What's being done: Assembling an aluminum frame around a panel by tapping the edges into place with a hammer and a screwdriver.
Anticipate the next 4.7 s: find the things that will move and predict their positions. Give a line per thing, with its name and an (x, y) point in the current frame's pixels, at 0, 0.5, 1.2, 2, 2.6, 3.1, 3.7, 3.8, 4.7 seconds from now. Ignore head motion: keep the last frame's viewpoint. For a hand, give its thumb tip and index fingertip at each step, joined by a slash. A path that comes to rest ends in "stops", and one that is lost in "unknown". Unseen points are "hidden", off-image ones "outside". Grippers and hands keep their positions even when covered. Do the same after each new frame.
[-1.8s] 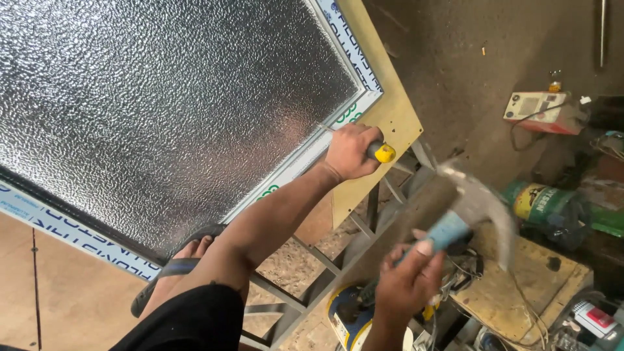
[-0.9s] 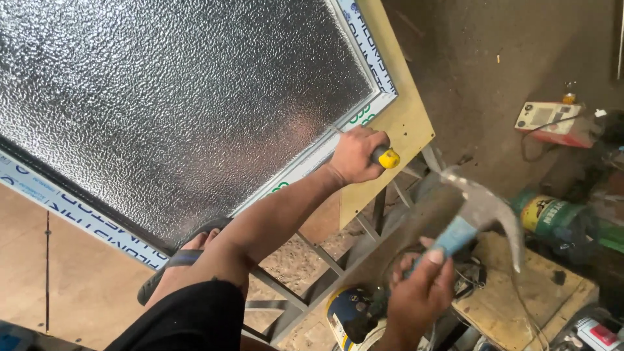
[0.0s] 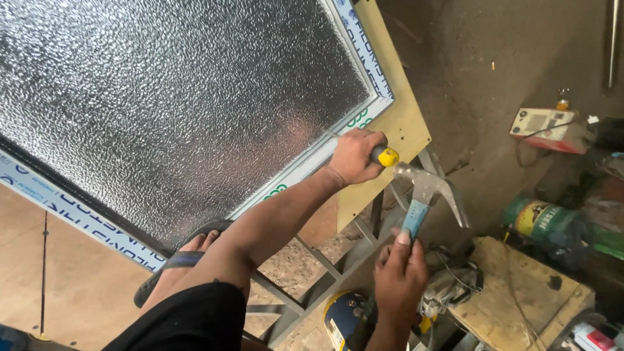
claw hammer with blue handle: (415, 214) (412, 215) (424, 230) (461, 260) (443, 258) (440, 256) (439, 259) (438, 262) (414, 243)
screwdriver with yellow and gray handle: (373, 152) (373, 156) (369, 163) (368, 167) (365, 168) (362, 171) (358, 175) stops
left hand: (383, 160)/(383, 152) (378, 163)/(380, 157) (373, 170)/(376, 162) (372, 172)/(374, 166) (368, 173)/(372, 167) (366, 176)/(369, 169) (362, 179)/(366, 173) stops
right hand: (404, 237)/(390, 230) (399, 245)/(398, 240) (409, 251)/(396, 240) (436, 276)/(415, 263) (420, 272)/(402, 259) (419, 271)/(402, 258) (419, 275)/(400, 262) (415, 275)/(398, 263) (398, 266)/(387, 255)

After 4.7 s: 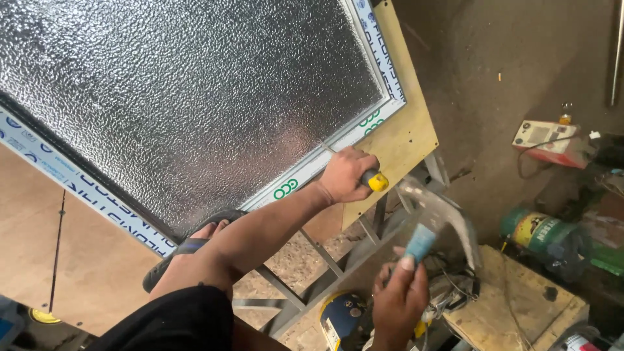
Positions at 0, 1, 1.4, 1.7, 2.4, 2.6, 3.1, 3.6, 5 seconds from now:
claw hammer with blue handle: (421, 241) (407, 234) (437, 261) (405, 249) (439, 283) (440, 284) (444, 270) (399, 242) (343, 194)
screwdriver with yellow and gray handle: (366, 175) (361, 176) (360, 181) (361, 180) (355, 184) (354, 183) (359, 187) (357, 178) (299, 120)
left hand: (370, 179)/(372, 174) (366, 180)/(367, 175) (365, 186)/(367, 183) (363, 187)/(365, 180) (360, 190)/(362, 185) (360, 189)/(362, 184) (364, 192)/(365, 187) (362, 184)/(365, 179) (306, 135)/(327, 117)
right hand: (405, 262)/(394, 252) (393, 258)/(383, 249) (423, 280)/(402, 269) (395, 270)/(384, 261) (423, 298)/(400, 282) (416, 293)/(399, 277) (426, 287)/(406, 273) (383, 266)/(373, 257) (330, 205)/(343, 203)

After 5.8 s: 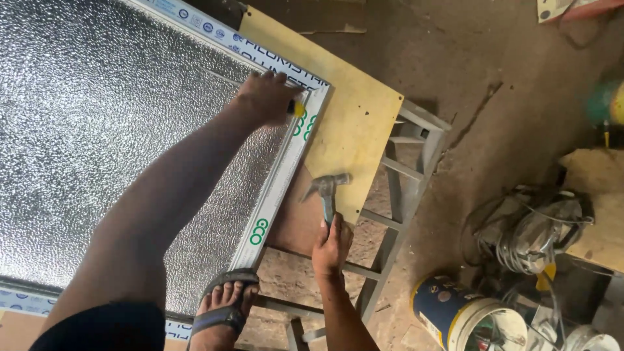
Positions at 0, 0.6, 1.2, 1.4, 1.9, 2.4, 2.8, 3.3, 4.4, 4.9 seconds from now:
claw hammer with blue handle: (329, 206) (329, 205) (329, 206) (329, 206) (330, 207) (375, 180) (408, 109) (394, 82) (380, 71) (379, 70)
screwdriver with yellow and gray handle: (275, 100) (319, 57) (298, 64) (300, 64) (315, 69) (312, 61) (313, 65) (314, 68) (317, 74) (317, 74)
left hand: (280, 116)/(296, 94) (319, 73)/(329, 54) (319, 79)/(302, 60) (324, 81)/(307, 60) (331, 86)/(322, 64) (333, 78)/(316, 55) (333, 80)/(320, 61) (333, 83)/(321, 61) (333, 86)/(325, 66) (332, 85)/(324, 66)
right hand: (323, 221)/(336, 212) (324, 223)/(337, 214) (325, 224)/(338, 214) (325, 224)/(337, 214) (325, 226)/(338, 215) (370, 202)/(359, 213) (405, 141)/(388, 141) (398, 115)/(385, 124) (388, 102)/(380, 119) (385, 102)/(376, 116)

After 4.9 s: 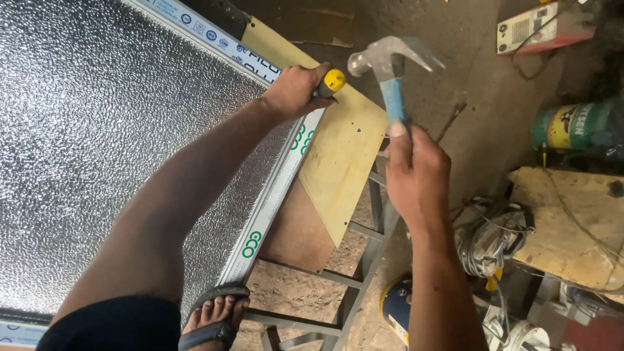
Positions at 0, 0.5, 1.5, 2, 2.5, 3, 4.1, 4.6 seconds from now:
claw hammer with blue handle: (393, 99) (432, 173) (425, 175) (358, 179) (341, 175) (344, 158) hidden (406, 161)
screwdriver with yellow and gray handle: (321, 91) (334, 131) (342, 129) (284, 110) (280, 104) (292, 119) (351, 122) (352, 119)
left hand: (335, 103)/(328, 83) (343, 133)/(344, 118) (349, 129)/(350, 121) (282, 121)/(280, 113) (290, 119)/(273, 110) (297, 130)/(299, 116) (362, 129)/(355, 114) (358, 123)/(354, 113)
right hand: (399, 130)/(385, 140) (429, 192)/(404, 194) (422, 197)/(400, 194) (352, 196)/(354, 196) (335, 188)/(344, 187) (337, 171)/(351, 165) (346, 179)/(351, 170) (402, 167)/(390, 172)

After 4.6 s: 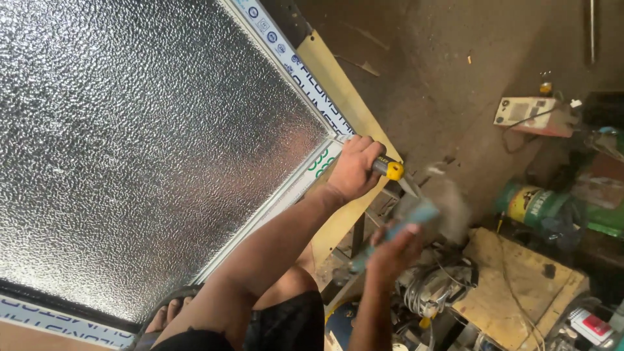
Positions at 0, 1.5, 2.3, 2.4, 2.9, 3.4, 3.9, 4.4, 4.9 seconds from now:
claw hammer with blue handle: (414, 219) (447, 251) (445, 260) (449, 262) (457, 270) (409, 207) (380, 131) (379, 131) (384, 126)
screwdriver with yellow and gray handle: (376, 163) (371, 175) (372, 174) (375, 179) (370, 175) (351, 134) (296, 153) stops
left hand: (380, 167)/(381, 159) (367, 176)/(373, 170) (371, 172)/(377, 170) (371, 180)/(379, 174) (367, 176)/(375, 169) (344, 149)/(346, 138) (290, 154)/(315, 141) (298, 166)/(318, 140) (303, 172)/(329, 131)
right hand: (411, 225)/(394, 222) (448, 266)/(416, 261) (445, 273)/(410, 273) (450, 276)/(409, 279) (452, 284)/(415, 278) (404, 225)/(392, 225) (372, 142)/(384, 144) (359, 134)/(383, 134) (369, 127)/(388, 129)

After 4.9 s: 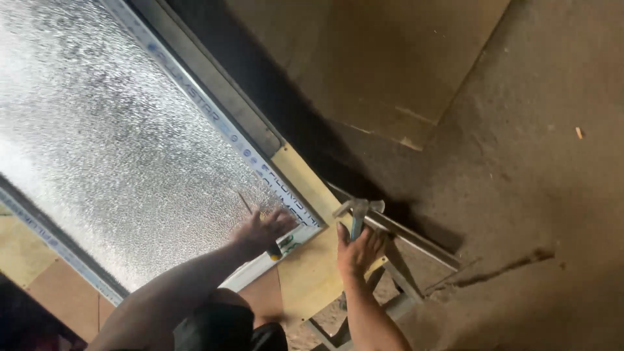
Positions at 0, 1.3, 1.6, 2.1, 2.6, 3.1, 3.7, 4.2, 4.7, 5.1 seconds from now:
claw hammer with blue handle: (356, 227) (357, 240) (354, 243) (394, 256) (424, 227) (409, 245) (376, 287) (366, 284) (416, 258) (402, 258)
screwdriver with yellow and gray handle: (266, 239) outside outside outside (333, 251) (317, 265) (307, 254) (299, 257) (320, 235) (306, 232)
left hand: (275, 252)/(297, 225) outside outside outside (339, 252)/(328, 243) (321, 269)/(315, 260) (312, 263)/(306, 254) (305, 263)/(299, 258) (323, 232)/(314, 226) (304, 220)/(303, 224)
right hand: (335, 227)/(363, 230) (348, 229)/(367, 225) (346, 230)/(363, 223) (392, 254)/(389, 244) (422, 238)/(417, 225) (406, 257)/(404, 249) (378, 306)/(378, 288) (366, 300)/(365, 281) (410, 269)/(412, 253) (394, 271)/(401, 252)

